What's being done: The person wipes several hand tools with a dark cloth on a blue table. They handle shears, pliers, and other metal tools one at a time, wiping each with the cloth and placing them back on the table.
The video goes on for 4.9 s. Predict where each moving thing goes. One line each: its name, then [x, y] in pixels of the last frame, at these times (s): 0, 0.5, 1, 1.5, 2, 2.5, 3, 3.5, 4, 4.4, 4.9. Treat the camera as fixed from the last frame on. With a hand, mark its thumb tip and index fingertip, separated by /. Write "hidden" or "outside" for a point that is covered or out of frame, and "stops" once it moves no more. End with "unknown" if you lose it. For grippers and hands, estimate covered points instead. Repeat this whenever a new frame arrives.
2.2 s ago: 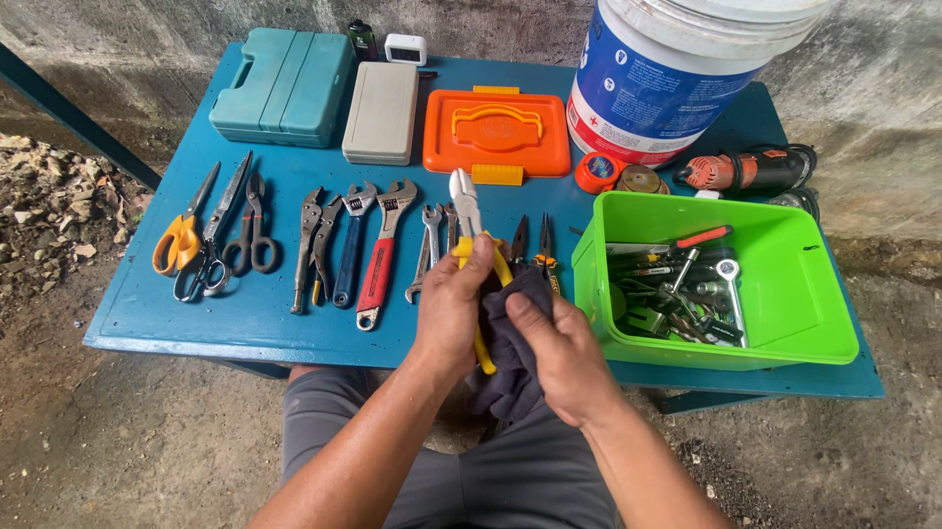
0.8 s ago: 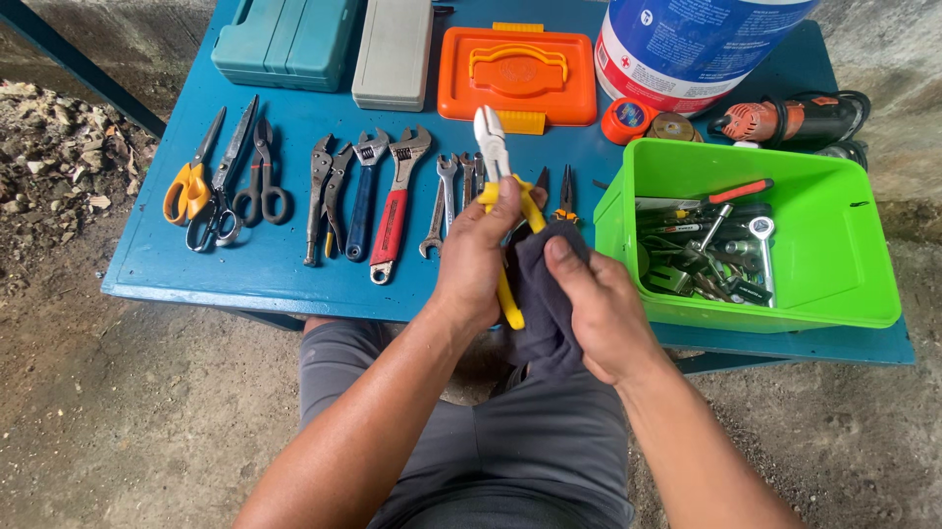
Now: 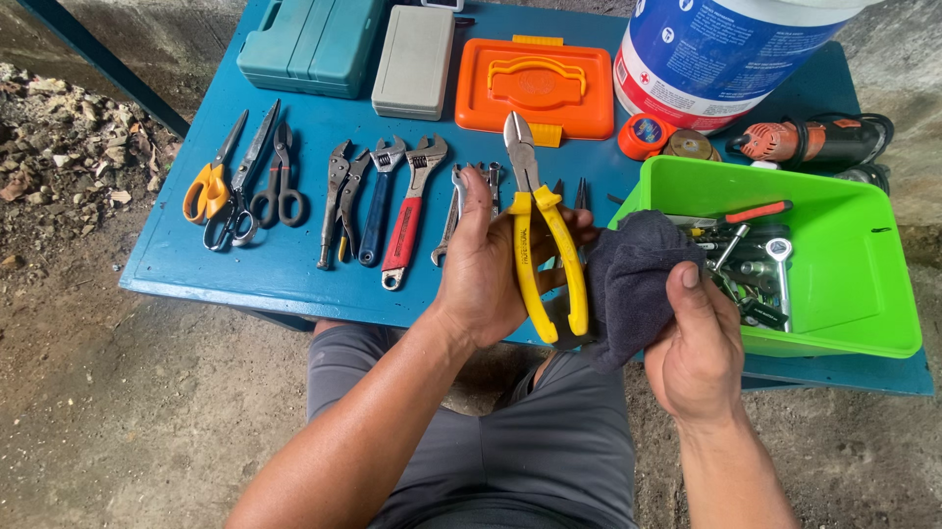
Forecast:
yellow-handled cutting pliers: [539, 220] [558, 242] [562, 245] [576, 250] [569, 246] [560, 250] [542, 249] [552, 252] [530, 248] [499, 227] [526, 171]
dark cloth: [636, 282] [651, 255] [658, 268] [620, 278] [619, 278] [613, 295] [544, 319] [599, 298] [548, 322] [693, 250] [702, 242]
left hand: [459, 172]/[566, 206] [524, 197]/[600, 228] [507, 198]/[601, 226] [529, 205]/[612, 238] [497, 195]/[598, 234] [475, 193]/[604, 232] [472, 200]/[579, 233] [536, 225]/[573, 242] [527, 239]/[533, 230] [502, 216]/[500, 207] [531, 167]/[526, 157]
right hand: [692, 272]/[644, 244] [658, 264]/[629, 232] [702, 235]/[659, 223] [590, 263]/[601, 245] [590, 265]/[599, 242] [583, 296]/[594, 267] [533, 357]/[532, 323] [601, 287]/[582, 270] [536, 287]/[529, 282] [743, 224]/[738, 217] [739, 221]/[730, 230]

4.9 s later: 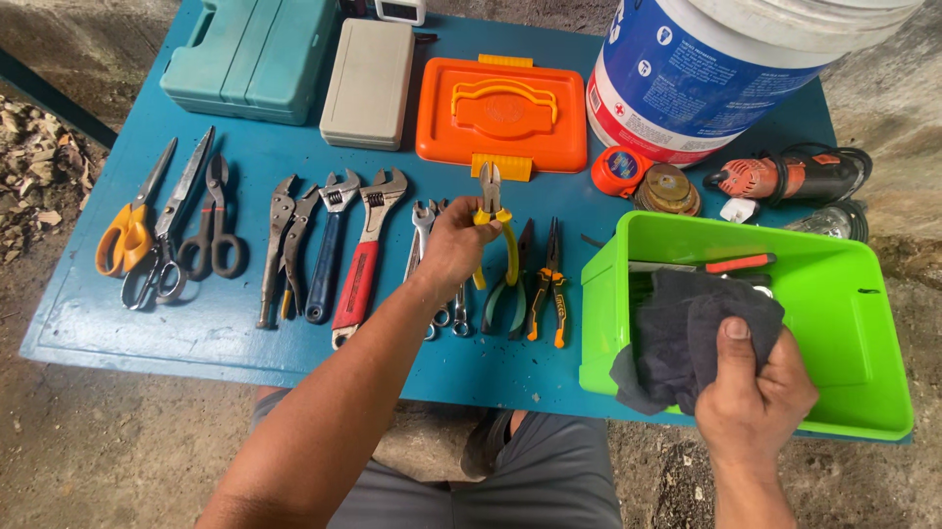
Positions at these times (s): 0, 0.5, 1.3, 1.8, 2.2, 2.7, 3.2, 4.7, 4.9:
yellow-handled cutting pliers: [493, 225] [505, 202] [491, 254] [494, 260] [496, 273] [523, 286] stops
dark cloth: [692, 335] [691, 339] [693, 334] [692, 340] [716, 341] [525, 324] [664, 275] [530, 235] [528, 237]
green-handled pliers: [512, 279] [512, 279] [512, 279] [525, 277] [588, 301] stops
left hand: [498, 222]/[494, 207] [508, 214]/[514, 193] [500, 277]/[495, 253] [515, 294]/[505, 265] [525, 295]/[509, 281] [525, 265]/[547, 298] [670, 270]/[667, 281] [510, 190]/[517, 197] [510, 191]/[516, 199]
right hand: [735, 318]/[723, 322] [734, 316]/[721, 322] [733, 315]/[717, 321] [734, 315]/[720, 313] [776, 316]/[752, 294] [526, 328]/[533, 277] [665, 277]/[672, 224] [717, 280]/[728, 289] [708, 274]/[725, 285]

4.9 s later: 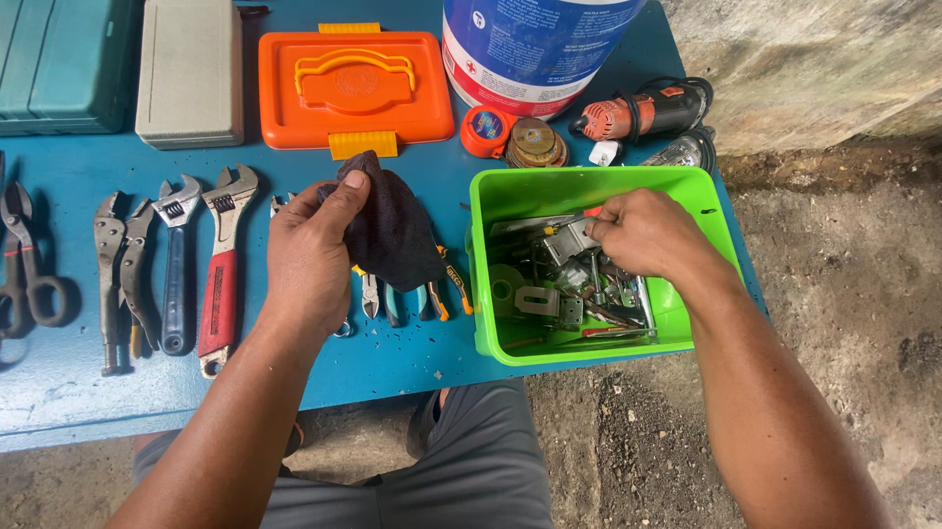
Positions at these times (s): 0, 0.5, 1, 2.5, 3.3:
dark cloth: [389, 225] [390, 226] [389, 233] [372, 243] [384, 252]
flat dark metal tool: hidden hidden hidden [582, 258] [618, 217]
left hand: [352, 178]/[370, 185] [355, 181]/[371, 190] [352, 185]/[369, 193] [337, 193]/[358, 202] [360, 204]/[374, 211]
right hand: [587, 230]/[604, 238] [594, 217]/[601, 221] [569, 281]/[572, 277] [590, 272]/[612, 255] [638, 215]/[642, 201]

